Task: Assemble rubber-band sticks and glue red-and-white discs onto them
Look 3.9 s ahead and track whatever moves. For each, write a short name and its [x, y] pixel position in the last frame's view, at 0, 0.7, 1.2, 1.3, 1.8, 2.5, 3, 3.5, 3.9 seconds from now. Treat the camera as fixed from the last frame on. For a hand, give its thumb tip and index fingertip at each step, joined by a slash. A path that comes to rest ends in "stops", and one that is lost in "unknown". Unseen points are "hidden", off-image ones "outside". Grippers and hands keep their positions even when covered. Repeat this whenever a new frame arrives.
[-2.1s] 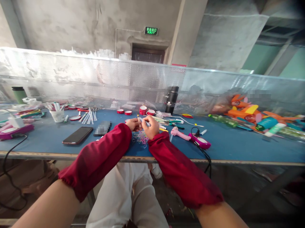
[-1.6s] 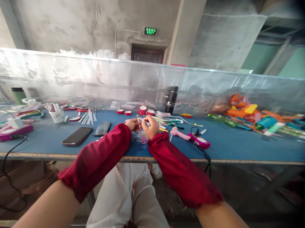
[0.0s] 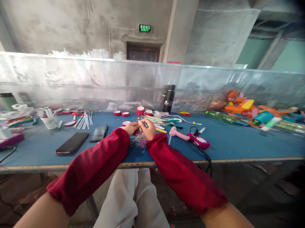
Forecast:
blue and white marker: [145, 124] [151, 117] [159, 131] [162, 138] [162, 128] [157, 133] [166, 123] [162, 127] [159, 127]
right hand: [140, 122]/[140, 124] [152, 120]/[147, 117] [159, 135]/[156, 133] [162, 138]/[160, 136] [161, 130]/[159, 128] [157, 133]/[155, 133] [167, 124]/[166, 122] [163, 128]/[160, 127] [164, 124]/[164, 125]

